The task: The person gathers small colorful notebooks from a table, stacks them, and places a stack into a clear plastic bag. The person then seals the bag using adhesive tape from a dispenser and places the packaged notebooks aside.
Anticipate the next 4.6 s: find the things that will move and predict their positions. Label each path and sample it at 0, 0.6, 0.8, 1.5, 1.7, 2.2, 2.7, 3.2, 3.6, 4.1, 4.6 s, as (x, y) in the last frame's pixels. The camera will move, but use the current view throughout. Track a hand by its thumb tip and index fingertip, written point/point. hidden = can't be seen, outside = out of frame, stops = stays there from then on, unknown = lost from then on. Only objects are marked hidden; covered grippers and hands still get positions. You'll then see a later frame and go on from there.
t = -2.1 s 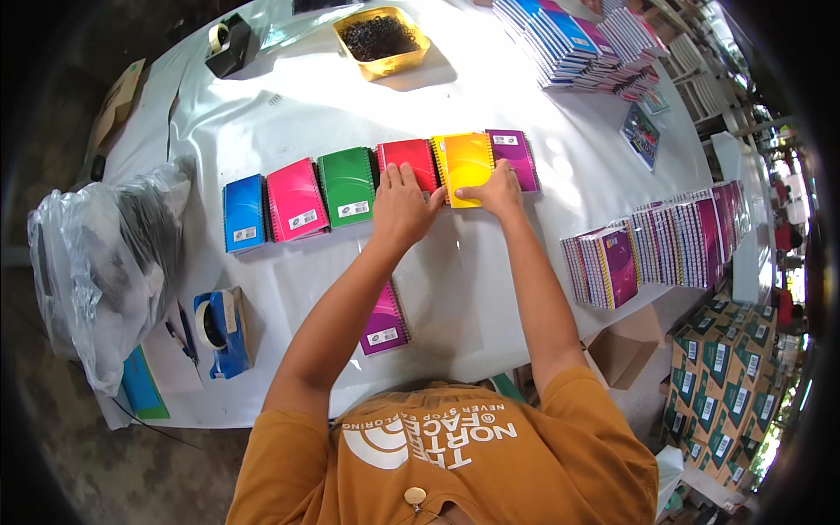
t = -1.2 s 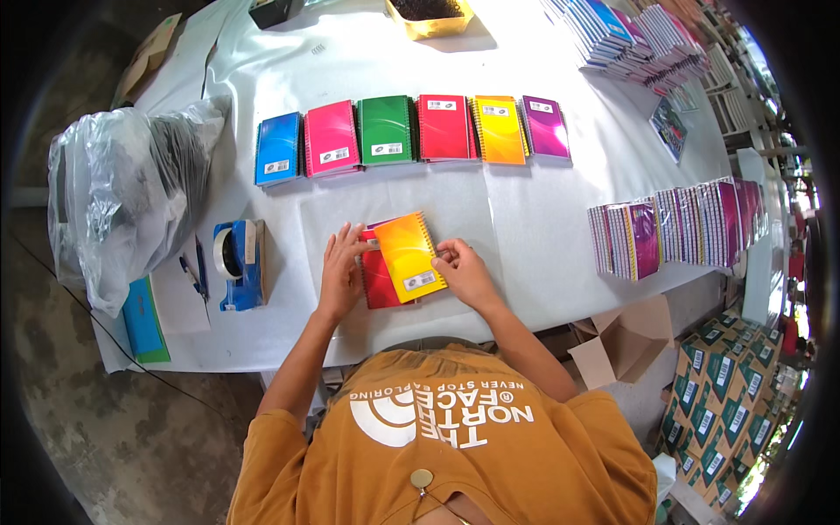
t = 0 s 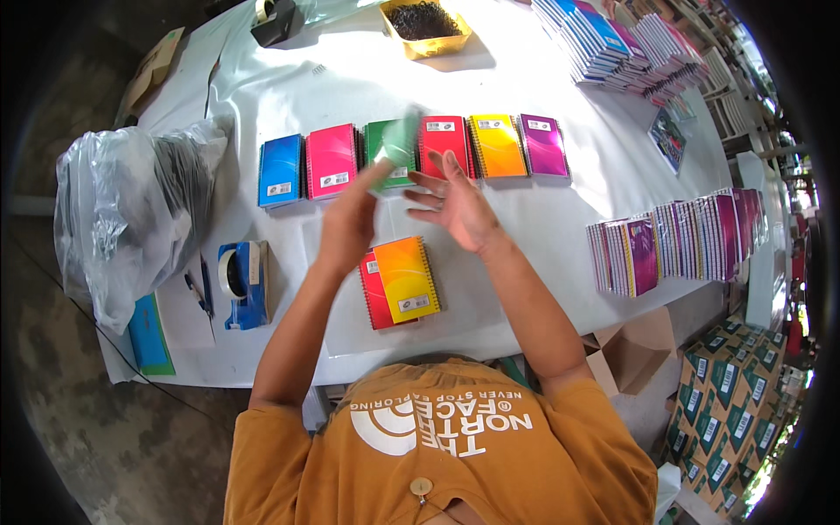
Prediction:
yellow spiral notebook: (406, 278) (406, 278) (422, 275) hidden hidden hidden hidden hidden hidden hidden hidden
green spiral notebook: (398, 147) (403, 275) (388, 279) (406, 281) (411, 291) (422, 249) (427, 263) (431, 272) (430, 271) (426, 276) (423, 280)
green spiral notebook: hidden (365, 271) (357, 271) (374, 284) (383, 298) hidden hidden hidden hidden hidden hidden
pink spiral notebook: (331, 161) (331, 161) (331, 161) (331, 158) (420, 246) (389, 268) (398, 270) stops
left hand: (378, 198)/(383, 172) (367, 281)/(345, 271) (382, 291)/(349, 271) (326, 176)/(326, 163) (375, 261)/(383, 240) (360, 254)/(349, 235) (381, 284)/(367, 241) (379, 292)/(373, 247) stops
right hand: (437, 167)/(425, 162) (421, 263)/(422, 241) (420, 283)/(431, 247) (428, 279)/(439, 246) (488, 235)/(461, 207) (409, 295)/(405, 271) (421, 279)/(431, 243) (418, 288)/(432, 250) (417, 288)/(428, 253) (408, 287)/(418, 252) (409, 285)/(419, 251)

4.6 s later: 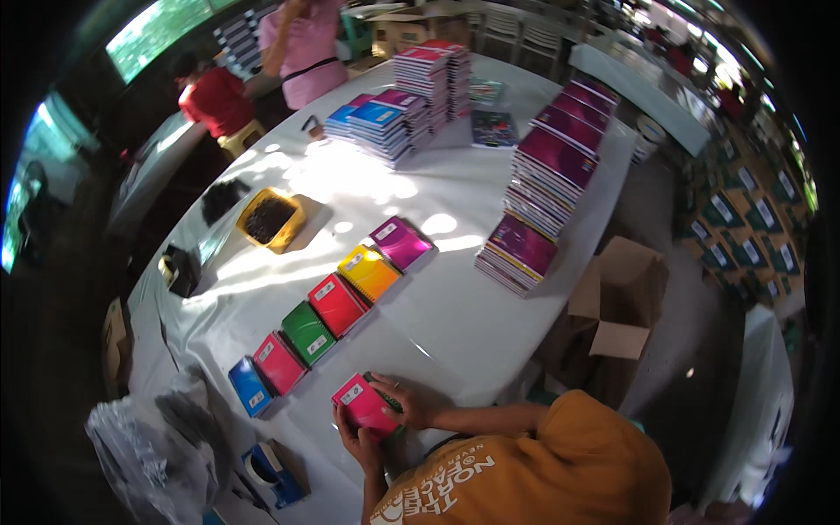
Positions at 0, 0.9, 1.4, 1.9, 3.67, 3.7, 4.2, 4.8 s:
blue spiral notebook: (249, 386) (249, 386) (249, 385) (275, 401) (387, 425) (383, 420) (375, 395) (383, 385)
pink spiral notebook: (280, 362) (280, 362) (280, 362) (280, 362) (280, 362) (280, 362) (275, 366) (367, 404)
left hand: (364, 431)/(341, 404) (307, 374)/(287, 350) (272, 397)/(250, 383) (323, 421)/(316, 402) (398, 421)/(377, 408) (396, 420)/(378, 408) (293, 386)/(279, 369) (368, 416)/(334, 398)
right hand: (384, 410)/(372, 383) (393, 408)/(381, 377) (392, 394)/(386, 363) (392, 377)/(388, 364) (390, 426)/(379, 391) (389, 425)/(377, 390) (384, 389)/(381, 378) (381, 401)/(372, 379)

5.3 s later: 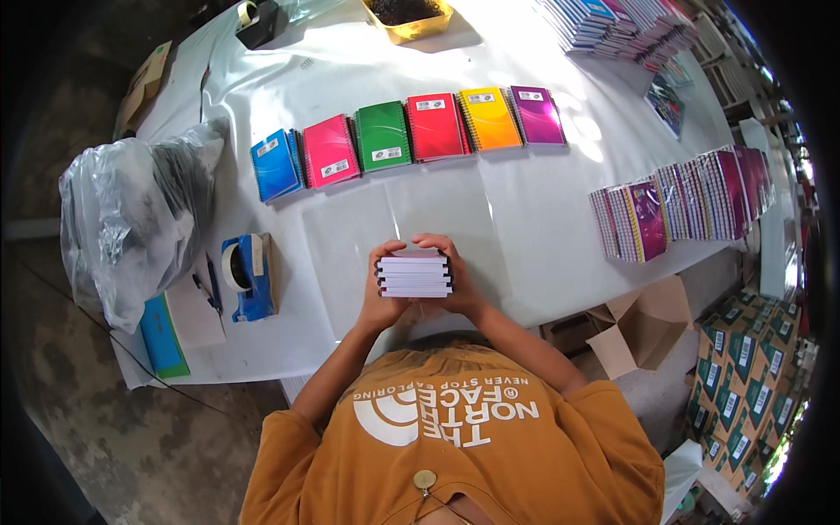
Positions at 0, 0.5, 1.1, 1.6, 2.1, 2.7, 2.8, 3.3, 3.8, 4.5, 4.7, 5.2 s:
blue spiral notebook: (415, 287) (444, 237) (433, 244) (455, 254) (491, 251) (465, 240) (472, 243) (485, 244) (573, 245) (341, 232) stops
pink spiral notebook: (415, 294) (404, 254) (406, 253) (433, 261) (478, 245) (445, 250) (450, 249) (416, 221) (469, 247) (454, 248) stops
red spiral notebook: (434, 126) (434, 126) (434, 126) (434, 126) (434, 126) (434, 126) (434, 126) (434, 126) (434, 126) (434, 126) (434, 126) (425, 111)
left hand: (424, 289)/(399, 246) (357, 217)/(345, 200) (303, 189)/(294, 159) (399, 158)/(393, 126) (456, 209)/(432, 179) (412, 227)/(405, 210) (387, 207)/(385, 195) (392, 208)/(390, 197) (454, 259)/(473, 223) (349, 236)/(322, 217) (412, 186)/(403, 154) (412, 154)/(425, 130)
right hand: (408, 294)/(424, 245) (416, 260)/(416, 223) (404, 256)/(406, 235) (428, 262)/(423, 243) (471, 248)/(463, 232) (458, 245)/(464, 243) (463, 245)/(468, 240) (510, 237)/(505, 231) (584, 245)/(593, 228) (467, 246)/(481, 215) (464, 250)/(479, 220) (463, 242)/(474, 221)

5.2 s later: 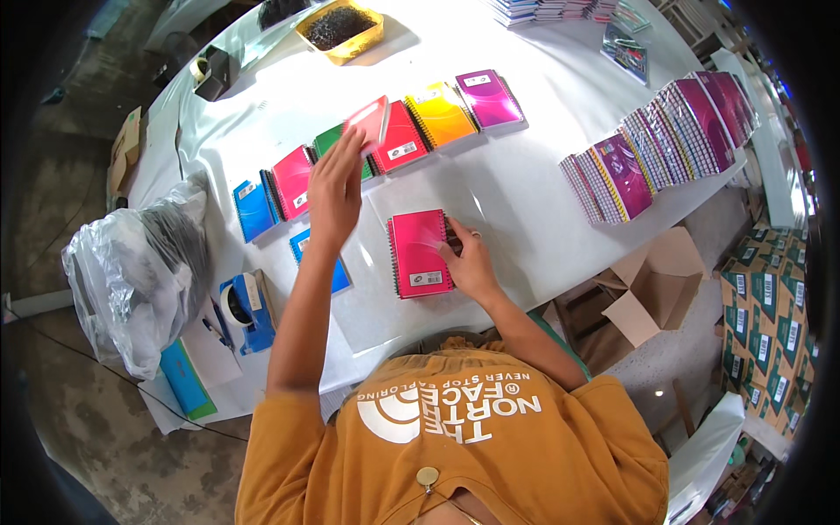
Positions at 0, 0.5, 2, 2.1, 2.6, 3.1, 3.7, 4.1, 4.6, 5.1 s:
blue spiral notebook: (322, 262) (322, 262) (322, 262) (322, 262) (322, 262) (322, 262) (313, 258) (381, 285) (400, 301) (400, 293)
red spiral notebook: (367, 125) (421, 248) (405, 273) (403, 270) (422, 241) (438, 210) (407, 220) (379, 241) hidden hidden
yellow spiral notebook: (440, 114) (440, 114) (440, 114) (440, 114) (438, 108) (407, 303) (421, 277) (421, 315) hidden hidden
left hand: (365, 168)/(371, 143) (411, 269)/(383, 237) (412, 293)/(400, 260) (413, 292)/(404, 265) (441, 140)/(446, 118) (414, 201)/(417, 185) (308, 258)/(280, 253) (369, 286)/(345, 250) (412, 304)/(373, 260) (402, 303)/(378, 268)
right hand: (440, 241)/(448, 218) (426, 228)/(434, 224) (412, 289)/(413, 240) (415, 281)/(410, 238) (427, 248)/(434, 222) (434, 237)/(440, 214) (435, 253)/(417, 239) (406, 284)/(404, 239) (396, 315)/(403, 251) (396, 300)/(401, 241)

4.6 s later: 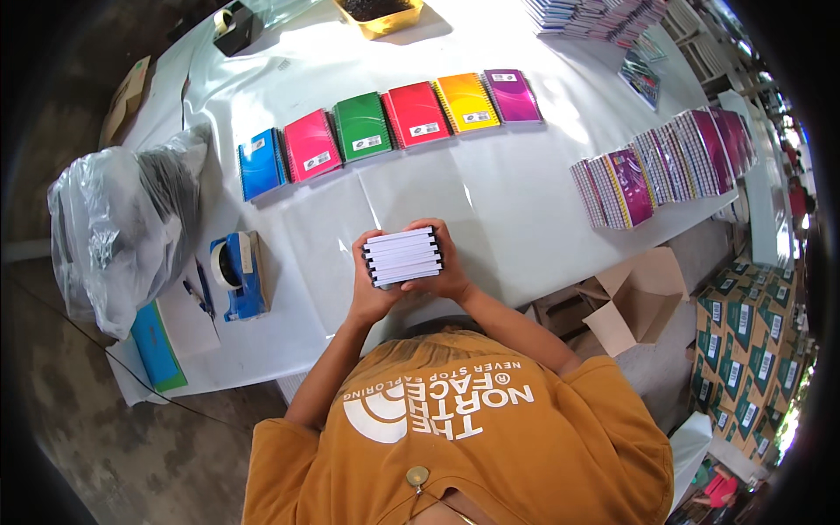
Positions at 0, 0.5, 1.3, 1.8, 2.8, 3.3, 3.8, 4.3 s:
blue spiral notebook: (406, 277) (403, 271) (380, 241) stops
clear plastic bag: (387, 223) (387, 223) (387, 223) (387, 223) (391, 245) (379, 240) stops
left hand: (414, 283)/(380, 234) (403, 282)/(381, 244) (392, 262)/(386, 260) (386, 253)/(363, 256) (334, 268)/(306, 256) (317, 260)/(292, 253) (305, 250)/(305, 247) (307, 241)/(302, 239)
right hand: (400, 292)/(414, 227) (399, 277)/(410, 217) (382, 251)/(414, 261) (381, 241)/(425, 243) (460, 241)/(467, 217) (455, 218)/(457, 208) (449, 222)/(449, 218) (441, 221)/(450, 224)

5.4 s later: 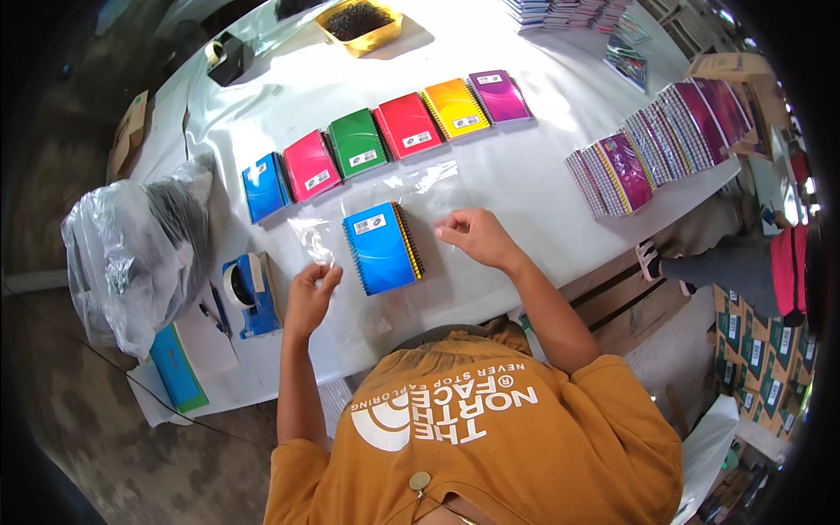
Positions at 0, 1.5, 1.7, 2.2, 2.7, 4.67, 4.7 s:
left hand: (346, 274)/(340, 284) (375, 252)/(364, 216) (379, 250)/(362, 214) (280, 322)/(245, 329) (239, 284)/(241, 283) (371, 252)/(347, 230) (373, 253)/(350, 233)
right hand: (436, 237)/(447, 243) (381, 254)/(388, 254) (383, 253)/(387, 251) (373, 256)/(380, 259) (384, 255)/(379, 255) (387, 227)/(391, 193) (387, 225)/(391, 194)

